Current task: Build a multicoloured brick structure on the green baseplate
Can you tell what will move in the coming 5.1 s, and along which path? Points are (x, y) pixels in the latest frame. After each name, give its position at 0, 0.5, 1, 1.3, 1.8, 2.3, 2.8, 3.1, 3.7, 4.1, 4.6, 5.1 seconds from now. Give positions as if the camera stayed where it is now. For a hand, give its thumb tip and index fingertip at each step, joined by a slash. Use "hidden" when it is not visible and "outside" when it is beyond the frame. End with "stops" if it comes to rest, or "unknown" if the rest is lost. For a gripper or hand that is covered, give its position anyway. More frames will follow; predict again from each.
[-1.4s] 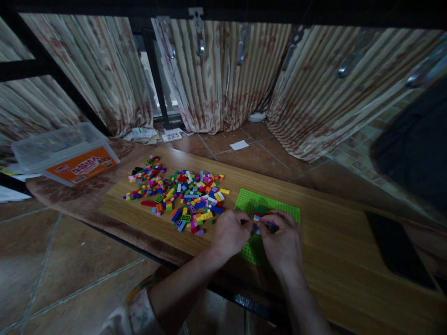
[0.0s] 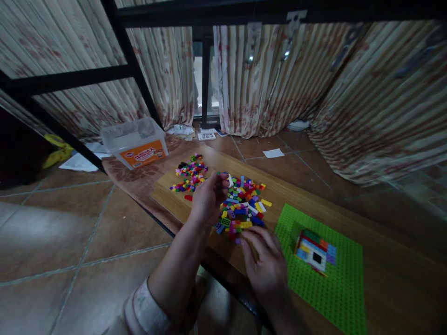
small yellow brick: hidden hidden hidden hidden (245, 208) (283, 226) (318, 246) (312, 253) hidden hidden hidden hidden
left hand: (217, 172)/(227, 177) (204, 174)/(212, 175) (204, 176)/(210, 176) (204, 176)/(209, 175) (236, 188)/(239, 190) (282, 228)/(289, 230) (301, 243)/(308, 242) (288, 236)/(294, 237) (295, 244)/(298, 251) (300, 247)/(298, 254) stops
right hand: (245, 241)/(240, 233) (239, 234)/(236, 227) (219, 218)/(225, 209) (226, 214)/(225, 211) (249, 209)/(246, 201) (291, 228)/(288, 224) (329, 252)/(321, 247) (324, 254)/(318, 251) (310, 248)/(305, 248) (319, 251)/(316, 246) (313, 249)/(321, 237) (310, 248)/(319, 236)

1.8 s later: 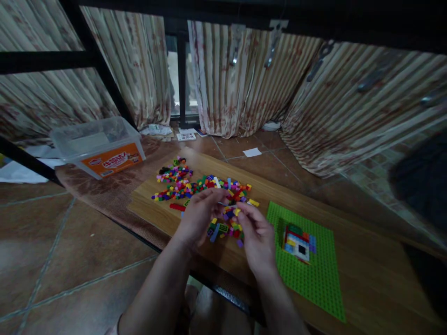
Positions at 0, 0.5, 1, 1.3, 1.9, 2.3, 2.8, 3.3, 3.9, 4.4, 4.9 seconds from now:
small yellow brick: (237, 212) (274, 226) (303, 240) (299, 247) hidden hidden hidden hidden hidden (290, 244) (290, 244)
left hand: (227, 193)/(229, 195) (274, 229)/(280, 230) (290, 239)/(295, 238) (277, 234)/(282, 234) (284, 240)/(286, 246) (288, 243)/(287, 249) (288, 243)/(287, 249) (287, 242)/(289, 247) (287, 242)/(289, 248) (241, 204)/(245, 206) (238, 211)/(244, 210)
right hand: (242, 213)/(237, 205) (282, 228)/(278, 224) (314, 245)/(306, 241) (309, 246)/(304, 245) (296, 243)/(292, 243) (304, 244)/(301, 239) (299, 242)/(303, 230) (297, 242)/(301, 229) (297, 241)/(301, 229) (314, 237)/(310, 231) (311, 238)/(308, 234)

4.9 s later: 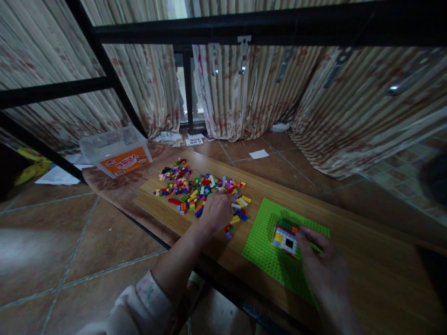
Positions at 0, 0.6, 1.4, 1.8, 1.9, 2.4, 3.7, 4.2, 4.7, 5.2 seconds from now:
small white brick: hidden hidden (261, 234) (264, 243) (264, 243) (278, 242) hidden (276, 243) (266, 245) hidden
left hand: (229, 206)/(235, 206) (229, 214)/(236, 216) (260, 237)/(262, 239) (264, 247)/(263, 248) (265, 245)/(263, 248) (274, 242)/(276, 245) (277, 241)/(281, 229) (270, 242)/(274, 227) (260, 250)/(266, 248) (267, 241)/(271, 246)
right hand: (299, 232)/(300, 230) (297, 233)/(297, 231) (306, 234)/(304, 229) (308, 234)/(304, 229) (309, 234)/(305, 229) (310, 236)/(306, 230) (284, 238)/(301, 224) (282, 237)/(297, 224) (311, 230)/(314, 227) (313, 231)/(315, 227)

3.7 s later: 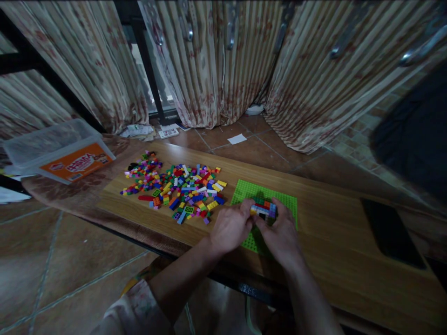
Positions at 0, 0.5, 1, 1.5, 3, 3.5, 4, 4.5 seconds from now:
small white brick: hidden (250, 221) (241, 224) hidden (249, 216) stops
left hand: (250, 218)/(254, 207) (245, 220)/(247, 206) (236, 230)/(242, 227) (241, 221)/(246, 224) (247, 218)/(250, 222) (248, 217)/(253, 218) (247, 218)/(250, 220) (245, 218)/(249, 221)
right hand: (256, 214)/(271, 199) (256, 214)/(269, 199) (278, 203)/(282, 199) (280, 204)/(282, 200) (276, 203)/(275, 200) (275, 203)/(275, 200) (269, 205)/(274, 198) (254, 214)/(267, 198)

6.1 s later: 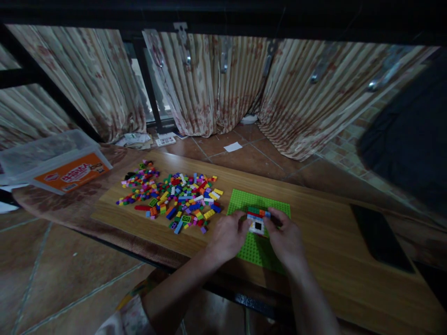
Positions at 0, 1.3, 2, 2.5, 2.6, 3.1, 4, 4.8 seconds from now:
long yellow brick: (208, 214) hidden (229, 208) (246, 207) (249, 207) (252, 209) (251, 210) (250, 212)
left hand: (249, 221)/(249, 221) (210, 218)/(209, 213) (227, 212)/(232, 209) (246, 211)/(249, 206) (249, 213)/(250, 208) (247, 216)/(250, 211) (246, 237)/(251, 216) (250, 237)/(250, 216)
right hand: (265, 216)/(266, 208) (272, 213)/(272, 209) (279, 209)/(277, 206) (274, 211)/(271, 207) (273, 211)/(270, 207) (263, 210)/(258, 202) (256, 208)/(252, 206) (253, 207)/(252, 210)

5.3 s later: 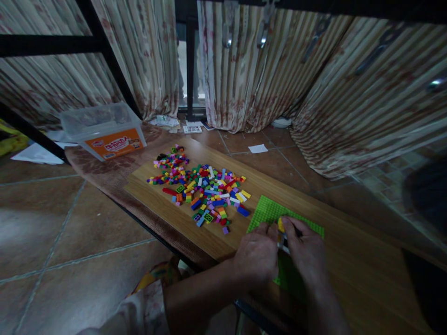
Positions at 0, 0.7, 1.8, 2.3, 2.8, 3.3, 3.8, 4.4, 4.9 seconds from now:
long blue brick: (244, 211) (244, 211) (244, 211) (244, 211) (248, 209) (264, 231) (308, 232) (292, 226) (290, 227)
left hand: (277, 253)/(278, 227) (272, 251)/(278, 229) (226, 187)/(229, 178) (236, 215)/(245, 214) (241, 211)/(248, 212) (264, 228)/(261, 233) (270, 227)/(269, 225) (279, 234)/(276, 220) (284, 241)/(281, 225)

